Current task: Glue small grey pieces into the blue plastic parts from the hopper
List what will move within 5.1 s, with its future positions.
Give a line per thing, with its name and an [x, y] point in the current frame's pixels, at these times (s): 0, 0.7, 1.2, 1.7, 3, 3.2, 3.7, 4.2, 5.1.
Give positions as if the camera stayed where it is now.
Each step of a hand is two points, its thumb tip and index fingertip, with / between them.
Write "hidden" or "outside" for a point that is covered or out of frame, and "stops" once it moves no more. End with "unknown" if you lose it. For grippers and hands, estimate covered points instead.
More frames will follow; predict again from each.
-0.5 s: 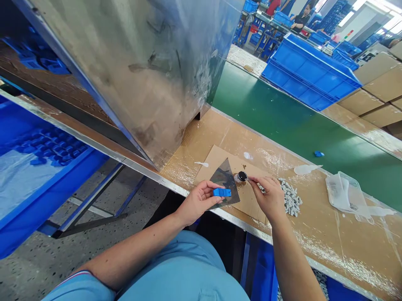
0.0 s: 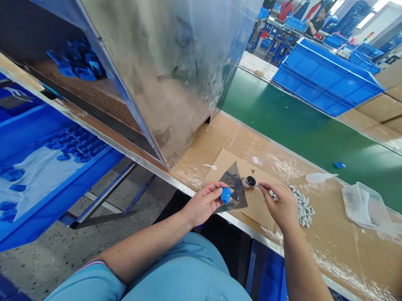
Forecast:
blue plastic part: [225, 195] [225, 197] [226, 194] [226, 199] [229, 210] [229, 211] [229, 222] [226, 230] [225, 237]
small grey piece: [258, 186] [261, 191] [260, 193] [257, 198] [239, 213] [240, 215] [238, 224] [236, 233] [233, 238]
left hand: [226, 189]/[225, 188] [233, 203]/[227, 189] [228, 188]/[222, 193] [229, 196]/[225, 195] [232, 215]/[237, 206] [232, 218]/[234, 210] [232, 228]/[233, 223] [227, 234]/[226, 232] [227, 243]/[223, 237]
right hand: [261, 185]/[257, 186] [265, 192]/[266, 190] [264, 196]/[265, 192] [260, 201]/[260, 197] [244, 216]/[241, 216] [244, 218]/[241, 217] [242, 227]/[239, 227] [237, 235]/[238, 246] [234, 240]/[234, 252]

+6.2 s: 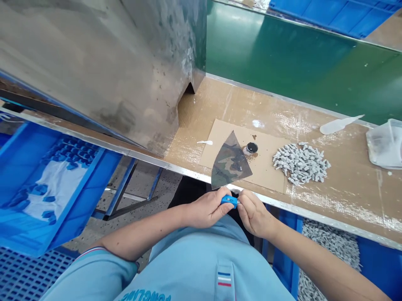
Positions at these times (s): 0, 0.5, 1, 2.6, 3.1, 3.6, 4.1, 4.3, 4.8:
blue plastic part: [229, 201] [234, 193] [329, 133] hidden [354, 83] stops
small grey piece: [239, 201] [242, 197] [306, 148] hidden hidden hidden hidden hidden hidden
small grey piece: hidden hidden hidden hidden [280, 150] [269, 159] [265, 159] [263, 159] [263, 154]
left hand: [233, 206]/[230, 205] [236, 201]/[237, 197] [229, 172]/[231, 165] [87, 115]/[87, 111] [103, 95]/[106, 87] unknown
right hand: [239, 205]/[238, 214] [241, 200]/[239, 197] [290, 149]/[288, 145] unknown

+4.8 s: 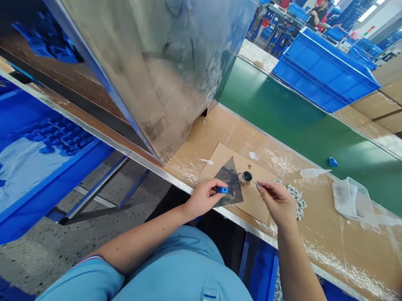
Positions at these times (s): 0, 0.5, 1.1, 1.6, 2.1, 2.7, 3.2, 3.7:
blue plastic part: [222, 190] [221, 188] [221, 188] [222, 191] [225, 195] [228, 200] [221, 209] hidden
small grey piece: [258, 185] [255, 179] [254, 179] [253, 189] [233, 197] [237, 199] [237, 214] [233, 230]
left hand: [224, 194]/[227, 189] [223, 193]/[228, 185] [224, 194]/[227, 184] [224, 196]/[228, 189] [227, 199]/[231, 193] [226, 203]/[235, 197] [224, 215]/[226, 210] unknown
right hand: [258, 186]/[256, 184] [257, 181]/[253, 179] [257, 180]/[254, 179] [255, 191]/[254, 189] [240, 200]/[235, 200] [241, 203]/[235, 202] [238, 215]/[234, 217] [231, 231]/[233, 238]

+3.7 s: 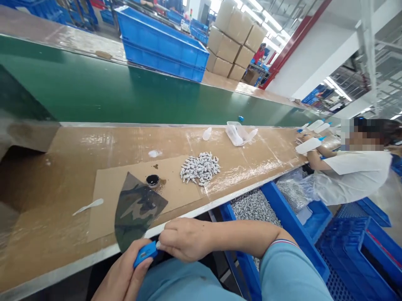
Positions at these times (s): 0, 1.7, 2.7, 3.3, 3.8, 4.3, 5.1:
blue plastic part: hidden hidden hidden [194, 244] [187, 239] [92, 280] [123, 262]
small grey piece: [160, 246] hidden hidden hidden hidden [177, 219] [183, 226]
right hand: [157, 250]/[166, 251] [163, 230]/[177, 229] [173, 237]/[189, 243] [176, 236]/[181, 243] [190, 223]/[187, 232] [181, 223]/[177, 221] [180, 232]/[177, 226]

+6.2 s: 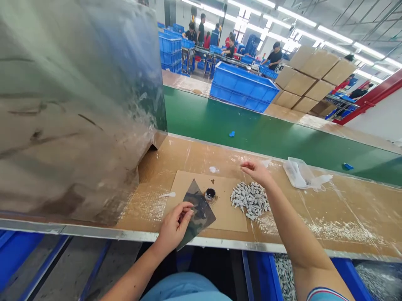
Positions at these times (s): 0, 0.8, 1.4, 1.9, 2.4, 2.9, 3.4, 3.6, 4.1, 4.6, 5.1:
small grey piece: hidden [241, 201] [251, 214] [244, 219] [241, 221] [231, 213] [223, 207] [222, 206] [215, 196] stops
blue plastic part: hidden hidden hidden hidden hidden hidden outside outside [180, 234] [186, 227] [185, 225]
left hand: [190, 212]/[193, 209] [191, 215]/[193, 212] [191, 215]/[194, 213] [190, 215]/[193, 212] [182, 235]/[187, 232] outside outside outside [176, 237]/[182, 227] [185, 230]/[188, 220] [185, 228]/[189, 218]
right hand: [240, 169]/[239, 169] [241, 201]/[238, 199] [254, 218]/[251, 209] [242, 223]/[242, 212] [238, 222]/[241, 213] unknown

